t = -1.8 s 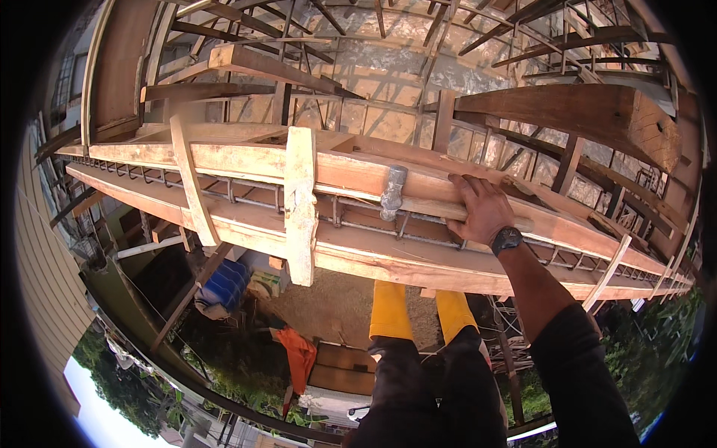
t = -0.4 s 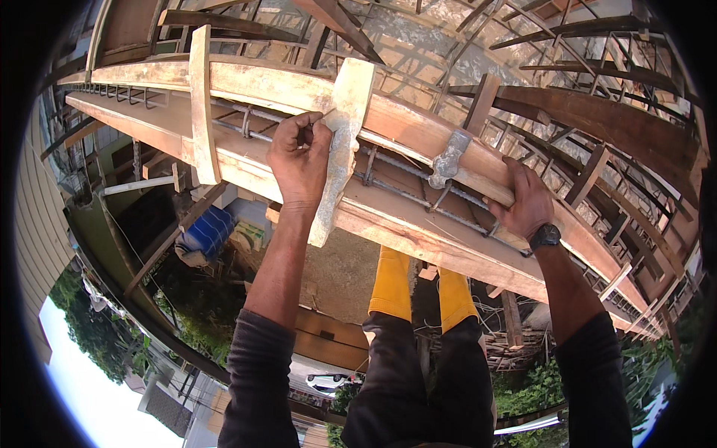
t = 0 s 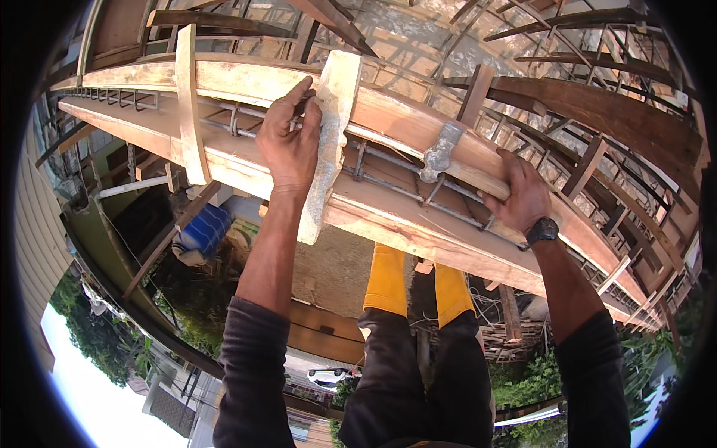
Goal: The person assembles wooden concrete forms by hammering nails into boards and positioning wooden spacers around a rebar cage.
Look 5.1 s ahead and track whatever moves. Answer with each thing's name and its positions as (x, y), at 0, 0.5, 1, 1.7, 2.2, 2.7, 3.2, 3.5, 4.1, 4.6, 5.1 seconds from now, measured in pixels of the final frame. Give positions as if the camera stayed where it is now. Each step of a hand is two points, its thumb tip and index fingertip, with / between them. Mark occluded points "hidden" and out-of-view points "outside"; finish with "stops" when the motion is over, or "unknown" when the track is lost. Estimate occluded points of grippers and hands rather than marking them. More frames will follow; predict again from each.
hammer with wooden handle: (463, 170) (470, 167) (424, 133) (370, 119) (405, 125) (489, 181) (381, 110) (381, 111) (537, 123) (393, 64) (397, 77)
small steel nail: (310, 94) (316, 93) (331, 96) hidden hidden hidden hidden hidden hidden hidden hidden
left hand: (314, 102)/(307, 87) (321, 99)/(318, 97) (329, 100)/(325, 95) (327, 105)/(324, 96) (299, 117)/(296, 114) (306, 119)/(309, 118) (300, 120)/(306, 120) (303, 119)/(309, 119) (307, 115)/(308, 112) (303, 117)/(305, 113) (312, 117)/(313, 114)
right hand: (489, 196)/(502, 150) (487, 192)/(508, 166) (428, 202)/(442, 184) (393, 175)/(414, 159) (424, 187)/(433, 189) (406, 202)/(419, 183) (395, 165)/(416, 165) (403, 157)/(423, 156) (456, 123)/(458, 107) (433, 86)/(452, 93) (408, 106)/(441, 127)

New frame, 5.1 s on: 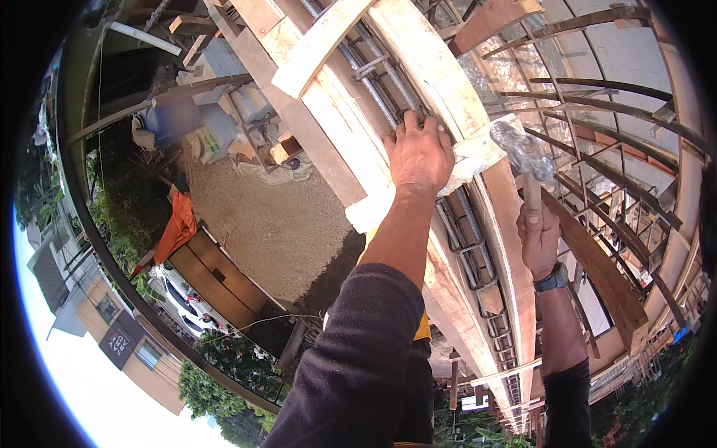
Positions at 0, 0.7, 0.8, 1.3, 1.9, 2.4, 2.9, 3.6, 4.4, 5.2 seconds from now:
hammer with wooden handle: (529, 177) (524, 222) (523, 225) (520, 205) (511, 199) (506, 192) (508, 196) (515, 199) (516, 206) (510, 226)
small steel nail: hidden hidden hidden hidden hidden hidden (82, 186) (448, 70) (450, 73) (457, 64)
left hand: (431, 134)/(426, 127) (425, 147)/(421, 143) (427, 153)/(422, 148) (417, 147)/(408, 139) (89, 276)/(93, 263) (140, 230)/(144, 223) (212, 151)/(217, 150) (453, 68)/(442, 58) (454, 70)/(443, 64) (461, 63)/(447, 55)
right hand: (531, 206)/(522, 223) (500, 227)/(508, 236) (502, 226)/(511, 239) (502, 214)/(505, 231) (494, 212)/(505, 224) (491, 206)/(502, 219) (495, 209)/(505, 222) (500, 205)/(510, 220) (501, 207)/(512, 223) (510, 213)/(518, 228)

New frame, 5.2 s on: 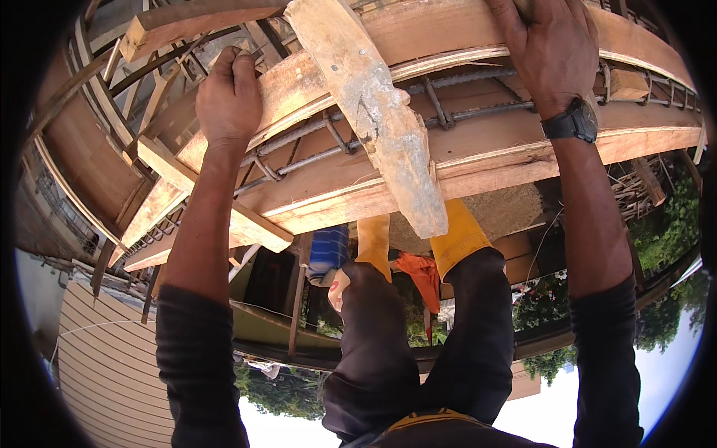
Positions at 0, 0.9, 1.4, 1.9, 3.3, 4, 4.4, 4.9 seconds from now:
hammer with wooden handle: (522, 7) (507, 180) (467, 293) (471, 207) (473, 188) (675, 197) (671, 118) (665, 108)
small steel nail: (251, 53) (251, 38) (244, 35) hidden (245, 33) (300, 24) (290, 32) (284, 28)
left hand: (245, 55)/(245, 64) (233, 53)/(233, 50) (243, 45)/(241, 46) (244, 42)/(243, 39) (231, 43)/(247, 44) (280, 34)/(280, 34) stops
right hand: outside outside (480, 224)/(519, 204) (431, 222)/(460, 204) (446, 222)/(460, 213) (641, 121)/(655, 134) (653, 100)/(668, 106) (630, 93)/(633, 70)

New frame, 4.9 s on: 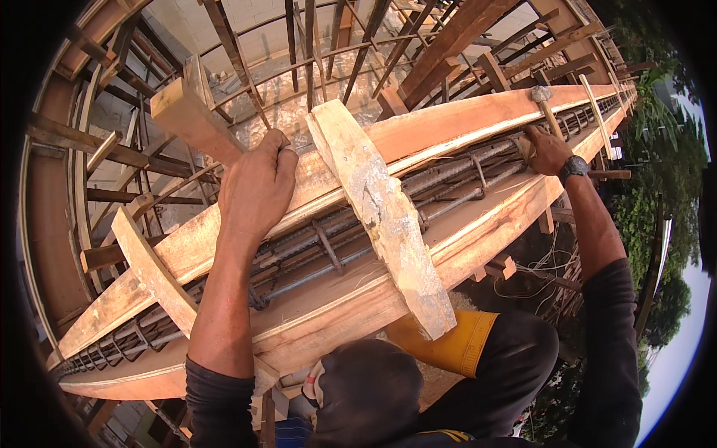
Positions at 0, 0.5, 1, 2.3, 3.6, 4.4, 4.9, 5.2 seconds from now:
hammer with wooden handle: (549, 116) (538, 146) stops
short wooden spacer block: (524, 146) (520, 146) (332, 258) (325, 254) (334, 241) stops
small steel nail: (287, 146) (294, 150) (297, 141) (300, 140) (462, 300) (427, 300) (422, 297) (423, 293)
left hand: (285, 148)/(278, 153) (288, 151)/(279, 155) (290, 148)/(282, 150) (293, 148)/(286, 147) (340, 175)/(322, 141) (334, 170)/(318, 124) (404, 282)/(412, 266) (398, 297)/(413, 283)
right hand: (532, 151)/(526, 132) (533, 156)/(531, 129) (340, 248)/(346, 202) (330, 260)/(339, 202) (444, 311)/(452, 296) (436, 309)/(439, 302) (431, 309)/(434, 297) (433, 308)/(438, 294)

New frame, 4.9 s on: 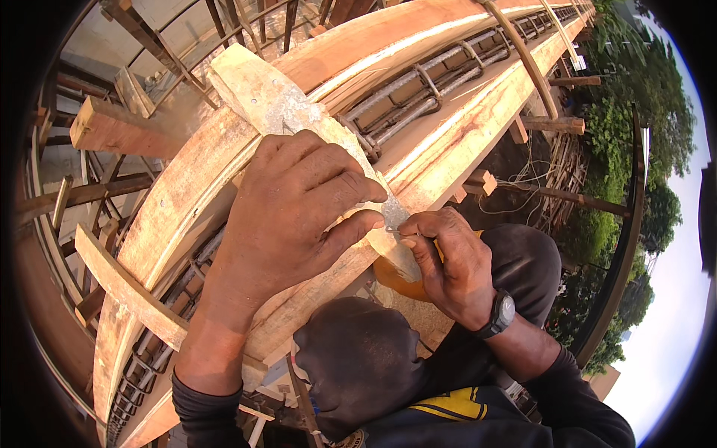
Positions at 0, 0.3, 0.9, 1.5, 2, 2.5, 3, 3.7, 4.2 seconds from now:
hammer with wooden handle: (520, 47) (520, 47) (520, 47) (510, 27) (547, 52) (509, 303) (480, 287) (492, 173) (419, 73)
left hand: (365, 219)/(369, 197) (366, 237)/(378, 217) (377, 239)/(376, 225) (383, 233)/(380, 226) (387, 242)/(392, 233) (378, 232)/(382, 235) (381, 236)/(381, 233) (175, 96)/(176, 101) (193, 118)/(193, 159)
right hand: (410, 243)/(409, 228) (412, 242)/(412, 224) (424, 226)/(429, 181) (531, 57)/(552, 51) (563, 86)/(545, 106) (495, 351)/(493, 328) (499, 337)/(503, 310) (501, 273)/(490, 269) (449, 138)/(474, 133)

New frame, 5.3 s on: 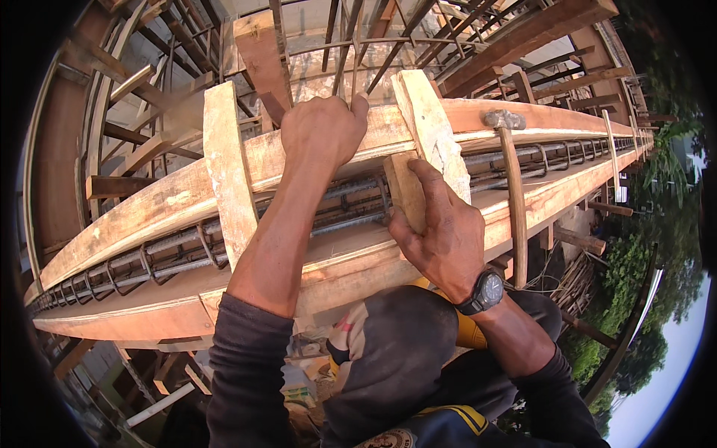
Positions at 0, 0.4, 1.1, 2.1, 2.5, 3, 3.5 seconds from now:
short wooden spacer block: (407, 190) (401, 195) (398, 193) (420, 185) (403, 194) (440, 167) (418, 191)
left hand: (360, 97)/(333, 128) (358, 98)/(335, 127) (362, 98)/(339, 126) (364, 92)/(342, 116) (368, 92)/(339, 114) (364, 95)/(340, 121) (364, 93)/(340, 124)
right hand: (398, 212)/(417, 160) (393, 214)/(414, 161) (402, 219)/(419, 164) (419, 194)/(447, 137) (404, 200)/(429, 148) (462, 159)/(451, 129) (420, 186)/(413, 169)

